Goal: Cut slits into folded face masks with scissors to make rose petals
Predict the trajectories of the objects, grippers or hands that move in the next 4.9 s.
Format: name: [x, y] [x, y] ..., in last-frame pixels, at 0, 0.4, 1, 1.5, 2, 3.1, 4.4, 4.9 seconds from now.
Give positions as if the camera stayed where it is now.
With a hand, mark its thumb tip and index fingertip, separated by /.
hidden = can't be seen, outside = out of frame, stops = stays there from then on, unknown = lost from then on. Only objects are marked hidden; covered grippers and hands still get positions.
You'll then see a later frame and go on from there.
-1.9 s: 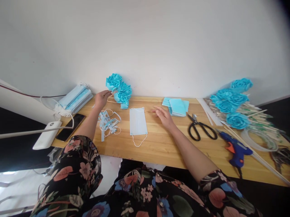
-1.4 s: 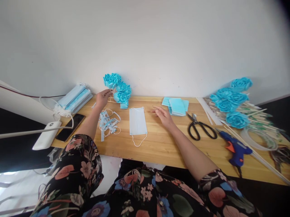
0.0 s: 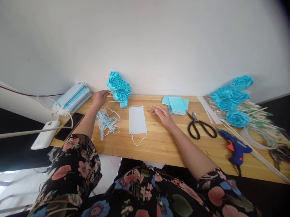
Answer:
blue mask rose on a stick: [114, 85] [114, 86] [113, 86] [117, 86] [115, 86] [116, 85] [116, 88] [118, 90]
left hand: [108, 93]/[110, 94] [109, 94]/[110, 96] [108, 93]/[109, 95] [109, 94]/[111, 95] [110, 94]/[110, 96] [111, 93]/[113, 96] [111, 95]/[111, 99] [113, 95]/[113, 99]
right hand: [155, 109]/[151, 106] [155, 109]/[151, 107] [155, 109]/[151, 106] [155, 109]/[151, 107] [155, 109]/[151, 106] [124, 88]/[120, 88] [123, 100]/[118, 97] [123, 102]/[118, 100]

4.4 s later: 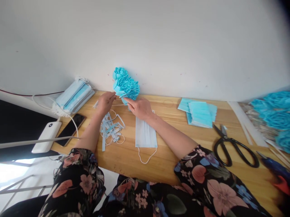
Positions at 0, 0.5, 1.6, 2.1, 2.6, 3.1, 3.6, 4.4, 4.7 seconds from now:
blue mask rose on a stick: [120, 73] [120, 73] [120, 73] [120, 73] [120, 73] [116, 78] [115, 80] [122, 75] [122, 75]
blue mask rose on a stick: [130, 92] [131, 93] [129, 94] [128, 97] [128, 100] stops
right hand: [128, 103]/[123, 99] [129, 105]/[124, 102] [129, 105]/[124, 103] [129, 107]/[123, 106] [133, 91]/[127, 88] [115, 74]/[119, 74] [113, 77]/[107, 71] [115, 72]/[116, 71] unknown

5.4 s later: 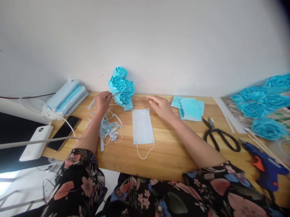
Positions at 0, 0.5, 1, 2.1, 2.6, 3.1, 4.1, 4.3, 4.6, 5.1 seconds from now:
blue mask rose on a stick: [116, 85] [117, 88] [114, 89] [112, 89] [81, 72] [92, 72] [111, 88] [109, 85] [112, 84] [115, 89]
left hand: [112, 94]/[109, 99] [111, 95]/[109, 99] [110, 96]/[108, 99] [109, 97]/[105, 100] [96, 87]/[99, 85] [100, 89]/[101, 86] [106, 97]/[103, 101] [106, 96]/[107, 99] [108, 96]/[109, 100] [108, 98]/[108, 100]
right hand: [151, 101]/[144, 98] [157, 103]/[151, 100] stops

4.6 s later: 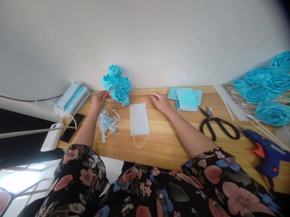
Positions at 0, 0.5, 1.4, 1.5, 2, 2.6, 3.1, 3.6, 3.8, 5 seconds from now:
blue mask rose on a stick: [119, 95] [119, 95] [119, 95] [119, 95] [119, 95] [120, 93] [124, 91] [122, 96] [123, 96] [116, 97]
right hand: [152, 97]/[147, 95] [152, 97]/[147, 96] [152, 97]/[147, 96] [153, 97]/[147, 96] [149, 97]/[144, 95] [120, 103]/[111, 99] [122, 102]/[118, 97] [130, 97]/[129, 93] [129, 104]/[130, 95] [118, 103]/[118, 101]

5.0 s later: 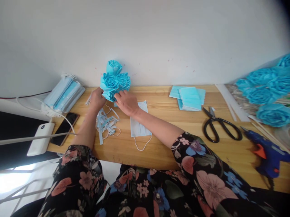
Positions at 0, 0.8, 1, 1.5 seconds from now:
right hand: [116, 101]/[116, 98] [127, 98]/[124, 96] [121, 105]/[119, 105] [127, 110]/[124, 110]

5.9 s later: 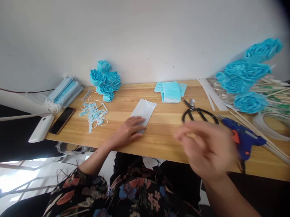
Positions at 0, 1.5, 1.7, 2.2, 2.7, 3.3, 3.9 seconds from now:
left hand: [142, 134]/[146, 128] [121, 88]/[119, 84] [121, 88]/[119, 85] [122, 89]/[119, 83] [120, 89]/[118, 82] [120, 90]/[119, 83] [123, 87]/[124, 88]
right hand: [178, 133]/[173, 122] [122, 86]/[122, 86] [120, 85]/[121, 87] [118, 85]/[120, 88] [119, 86]/[119, 89] [121, 87]/[121, 89] [132, 84]/[128, 84]

